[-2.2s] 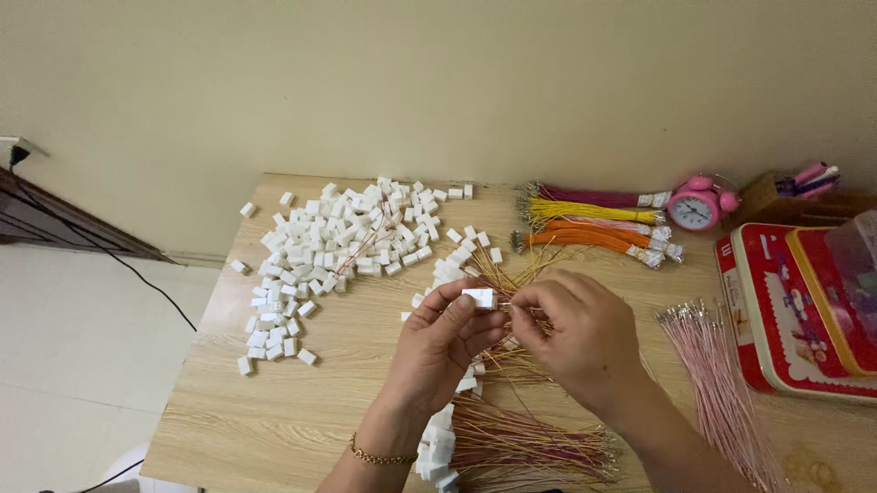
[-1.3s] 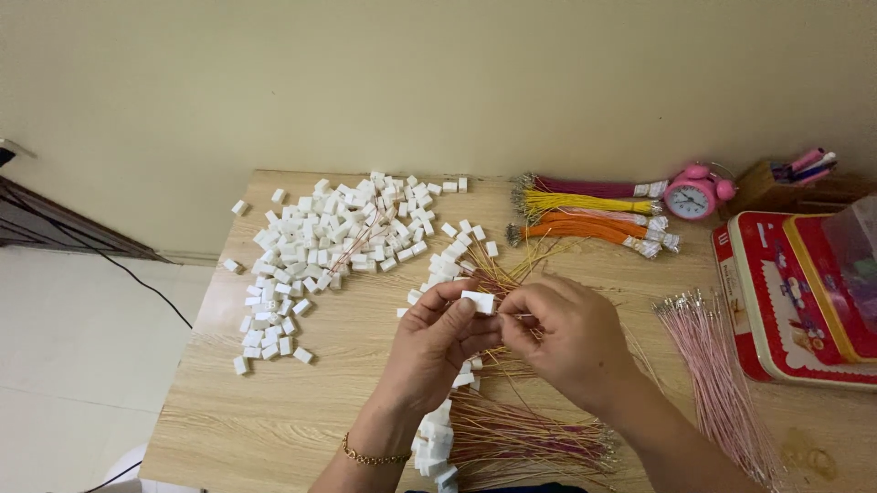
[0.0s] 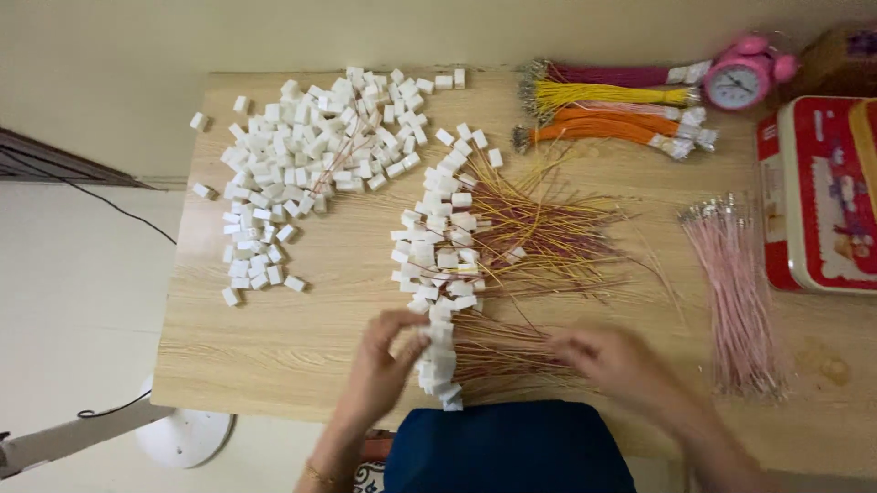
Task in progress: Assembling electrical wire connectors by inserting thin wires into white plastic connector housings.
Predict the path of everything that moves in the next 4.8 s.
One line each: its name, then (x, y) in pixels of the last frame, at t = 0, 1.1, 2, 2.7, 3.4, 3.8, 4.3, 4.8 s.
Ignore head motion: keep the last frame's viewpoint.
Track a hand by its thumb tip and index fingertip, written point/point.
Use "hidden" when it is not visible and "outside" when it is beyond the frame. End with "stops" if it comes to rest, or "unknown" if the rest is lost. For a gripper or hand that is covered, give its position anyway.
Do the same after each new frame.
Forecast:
white connector housing with wires: hidden hidden (469, 243) (488, 247) (472, 231) (478, 241) (481, 247) (490, 255)
thin pink wire: hidden hidden (763, 215) (624, 229) (533, 259) (530, 256) (518, 265) (521, 271)
left hand: (425, 342)/(428, 329) (477, 268)/(483, 261) (455, 256)/(466, 236) (485, 262)/(492, 234) (454, 235)/(469, 203) (462, 246)/(477, 218) (466, 255)/(478, 226) (476, 262)/(488, 234)
right hand: (563, 352)/(551, 352) (638, 244)/(644, 241) (754, 198)/(746, 184) (613, 243)/(610, 231) (542, 274)/(540, 260) (543, 265)/(546, 261) (533, 267)/(536, 269) (533, 268)/(538, 269)

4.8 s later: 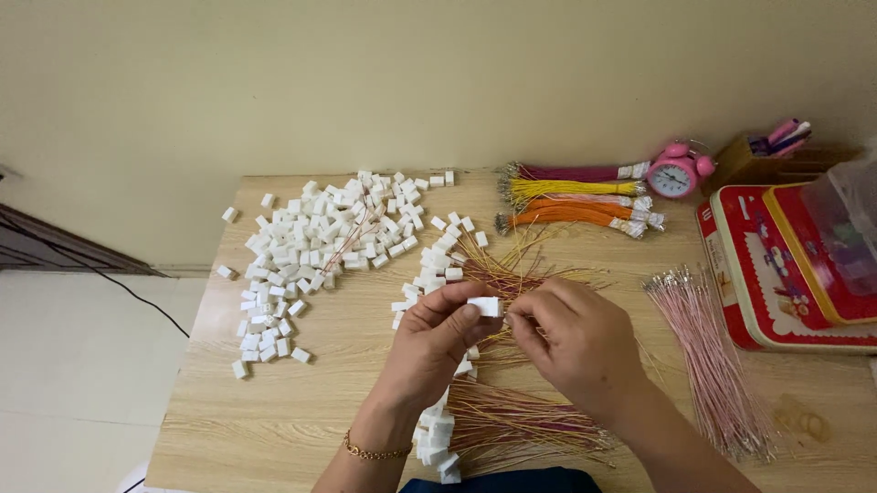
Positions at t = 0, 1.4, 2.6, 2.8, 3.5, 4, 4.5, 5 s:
white connector housing with wires: (484, 307) (426, 393) hidden hidden hidden hidden hidden hidden
white connector housing with wires: hidden hidden (417, 293) (398, 275) (453, 266) (461, 274) (464, 277) (467, 283)
thin pink wire: (508, 316) (501, 393) hidden hidden hidden hidden hidden hidden
thin pink wire: hidden hidden hidden (638, 305) (594, 278) (521, 289) (508, 295) (507, 307)
left hand: (472, 312)/(482, 290) (427, 399)/(431, 382) (423, 306)/(423, 285) (399, 279)/(404, 250) (445, 277)/(450, 249) (445, 279)/(458, 257) (448, 281)/(460, 255) (449, 284)/(459, 275)
right hand: (518, 314)/(521, 314) (535, 393)/(537, 391) (622, 335)/(627, 339) (636, 308)/(637, 310) (588, 289)/(589, 274) (533, 296)/(532, 289) (518, 300)/(515, 284) (519, 315)/(519, 307)

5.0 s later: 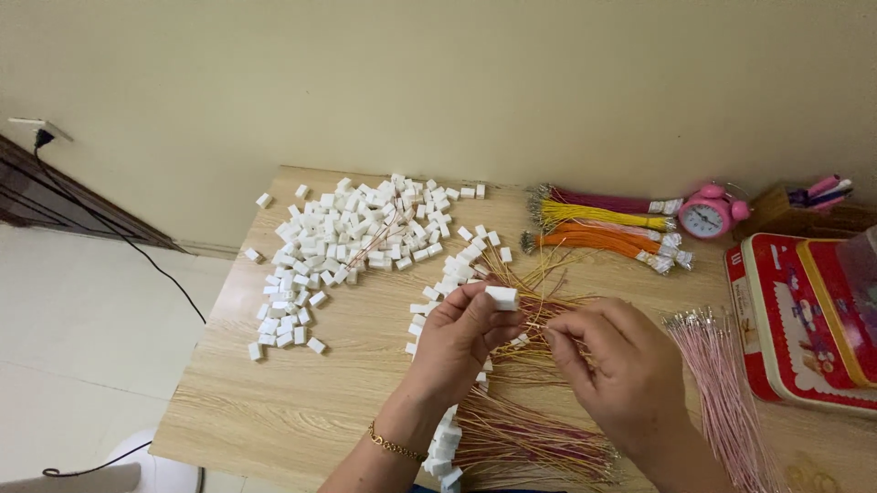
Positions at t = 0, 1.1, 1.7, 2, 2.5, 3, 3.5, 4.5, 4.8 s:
white connector housing with wires: (502, 299) (508, 310) (511, 317) (515, 322) (499, 328) (453, 399) hidden hidden hidden
thin pink wire: (545, 326) (533, 321) (540, 323) (535, 332) (530, 334) (524, 426) hidden hidden hidden
left hand: (484, 297)/(494, 290) (487, 301)/(501, 305) (492, 306)/(502, 312) (499, 310)/(507, 316) (483, 324)/(488, 321) (452, 409)/(444, 400) (453, 398)/(448, 379) (465, 309)/(464, 294) (471, 310)/(470, 293)
right hand: (556, 336)/(558, 328) (542, 324)/(548, 324) (549, 335)/(550, 327) (542, 335)/(543, 333) (527, 338)/(531, 327) (554, 436)/(547, 434) (679, 353)/(682, 350) (697, 364)/(704, 364) (714, 369)/(720, 367)

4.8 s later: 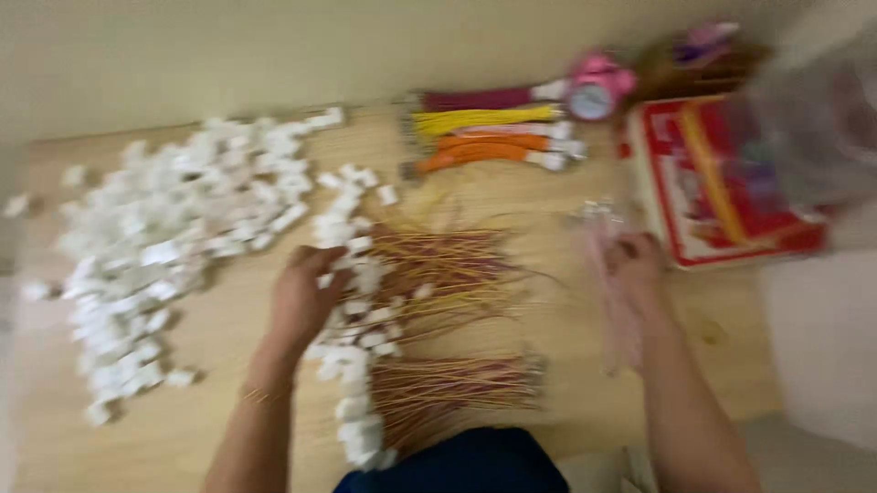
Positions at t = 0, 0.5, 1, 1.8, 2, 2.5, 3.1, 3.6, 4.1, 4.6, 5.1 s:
white connector housing with wires: (329, 278) (381, 296) (377, 311) (344, 323) (346, 318) (303, 320) (326, 297) (336, 273) (351, 267) (335, 302) (344, 312)
thin pink wire: hidden (720, 183) (751, 227) (799, 292) (810, 307) hidden hidden hidden hidden hidden hidden
left hand: (348, 276)/(343, 253) (392, 316)/(390, 282) (373, 335)/(380, 306) (336, 341)/(329, 318) (337, 338)/(334, 328) (301, 347)/(285, 318) (326, 314)/(317, 290) (334, 287)/(326, 265) (333, 283)/(339, 249) (302, 325)/(314, 285) (313, 337)/(325, 295)
right hand: (611, 247)/(616, 244) (725, 201)/(726, 188) (693, 261)/(675, 256) (769, 356)/(767, 338) (812, 318)/(804, 310) (624, 259)/(619, 258) (627, 208)/(626, 213) (624, 186)/(627, 190) (710, 259)/(730, 236) (397, 346)/(390, 335) (409, 343)/(405, 343)

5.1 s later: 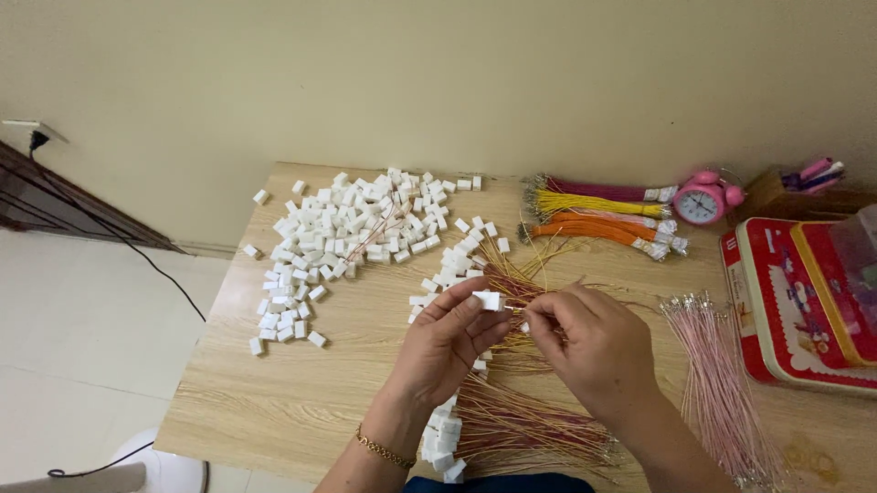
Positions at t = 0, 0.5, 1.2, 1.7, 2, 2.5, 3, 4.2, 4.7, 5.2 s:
white connector housing with wires: (488, 300) (490, 309) (495, 318) (447, 390) (454, 379) hidden hidden hidden hidden hidden
thin pink wire: (521, 310) (515, 320) (519, 326) (518, 400) hidden hidden hidden hidden hidden hidden
left hand: (471, 302)/(482, 281) (478, 309)/(486, 290) (484, 320)/(491, 300) (444, 393)/(448, 381) (446, 386)/(443, 370) (469, 277)/(468, 261) (457, 263)/(443, 254) (464, 273)/(461, 263) (464, 276)/(461, 271) (461, 260)/(463, 258)
right hand: (539, 319)/(539, 314) (524, 325)/(525, 322) (526, 335)/(526, 331) (555, 403)/(540, 402) (549, 422)/(543, 408) (659, 358)/(657, 355) (720, 345)/(722, 345) (696, 329)/(698, 330) (810, 304)/(807, 294) (725, 312)/(733, 300)

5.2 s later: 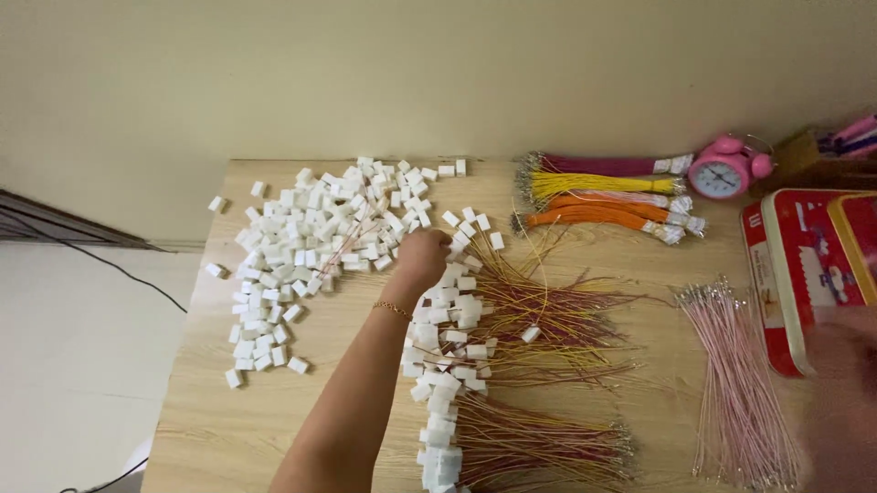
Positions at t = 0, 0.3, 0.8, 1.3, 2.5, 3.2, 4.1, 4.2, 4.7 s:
white connector housing with wires: hidden (446, 247) (480, 308) (486, 310) (492, 331) (502, 346) (506, 359) (504, 359) (488, 359)
thin pink wire: hidden (615, 328) (547, 346) (537, 399) (544, 365) (542, 366) (537, 374) (535, 373) (527, 372)
left hand: (444, 249)/(447, 246) (453, 245)/(461, 245) (450, 294)/(477, 288) (469, 320)/(482, 292) (471, 340)/(489, 307) (485, 351)/(501, 325) (492, 367)/(506, 338) (490, 366)/(506, 337) (475, 362)/(486, 338)
right hand: (772, 341)/(784, 329) (621, 342)/(620, 327) (558, 360)/(558, 346) (551, 409)/(547, 409) (562, 367)/(561, 371) (557, 367)/(558, 373) (547, 379)/(551, 385) (543, 378)/(547, 384) (542, 380)/(534, 381)

